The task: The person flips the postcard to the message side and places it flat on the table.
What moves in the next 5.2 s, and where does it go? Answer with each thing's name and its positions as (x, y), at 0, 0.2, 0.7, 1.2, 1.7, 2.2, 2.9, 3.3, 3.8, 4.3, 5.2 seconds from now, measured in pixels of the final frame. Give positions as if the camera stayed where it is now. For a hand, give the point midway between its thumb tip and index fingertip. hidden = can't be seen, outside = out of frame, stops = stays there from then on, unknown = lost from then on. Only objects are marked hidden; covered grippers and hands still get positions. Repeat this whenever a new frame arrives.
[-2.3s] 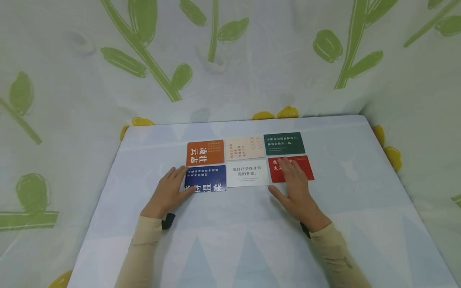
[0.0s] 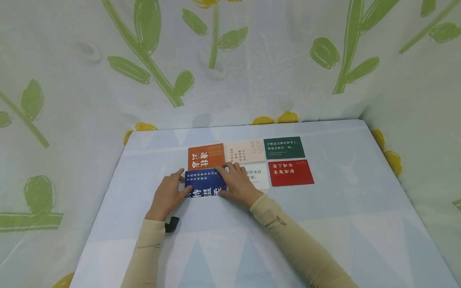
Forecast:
left hand: (184, 179) (184, 179) (184, 180) (185, 181) (184, 181) (185, 184) (182, 185) (183, 185) (184, 186) (187, 191) (185, 197)
right hand: (214, 181) (213, 181) (223, 173) (221, 180) (220, 181) (221, 184) (218, 183) (217, 186) (219, 185) (221, 188) (219, 195)

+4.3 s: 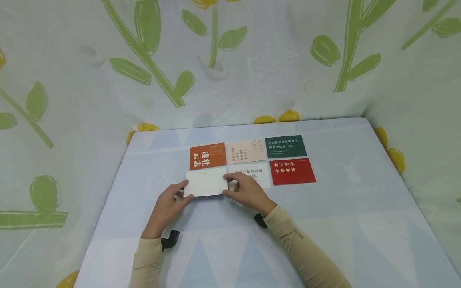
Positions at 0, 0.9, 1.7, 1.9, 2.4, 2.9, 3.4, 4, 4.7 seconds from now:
left hand: (189, 190) (187, 196) (189, 191) (191, 191) (191, 189) (190, 189) (191, 190) (190, 190) (186, 171)
right hand: (222, 187) (221, 193) (222, 190) (222, 189) (221, 188) (221, 189) (221, 189) (221, 188) (228, 173)

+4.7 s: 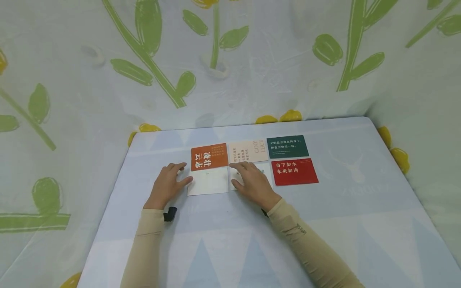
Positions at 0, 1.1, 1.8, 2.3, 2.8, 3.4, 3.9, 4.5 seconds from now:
left hand: (187, 172) (195, 155) (196, 155) (196, 155) (196, 155) (195, 155) (192, 156) (191, 157)
right hand: (230, 174) (229, 157) (219, 152) (219, 151) (219, 151) (219, 150) (219, 148) (223, 150)

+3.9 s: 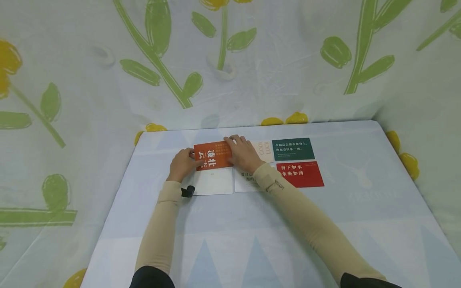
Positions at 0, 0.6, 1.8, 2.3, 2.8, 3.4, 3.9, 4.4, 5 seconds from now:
right hand: (224, 149) (229, 151) (228, 158) (227, 158) (229, 160) (230, 164) (230, 158) stops

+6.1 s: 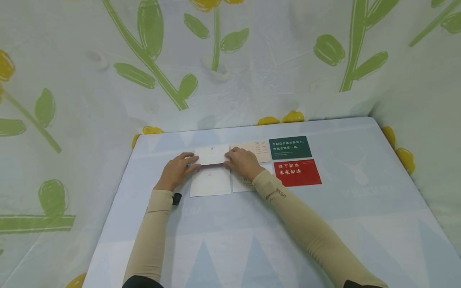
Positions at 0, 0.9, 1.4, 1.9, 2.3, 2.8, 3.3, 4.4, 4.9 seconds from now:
left hand: (197, 162) (197, 166) (196, 165) (196, 165) (196, 165) (197, 165) (213, 169) (236, 177) (236, 178)
right hand: (223, 161) (224, 164) (224, 163) (224, 163) (224, 162) (226, 161) (237, 160) (265, 172) (265, 175)

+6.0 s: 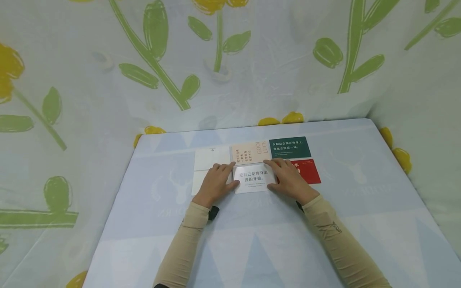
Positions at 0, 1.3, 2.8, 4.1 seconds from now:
right hand: (265, 176) (273, 170) (273, 177) (272, 177)

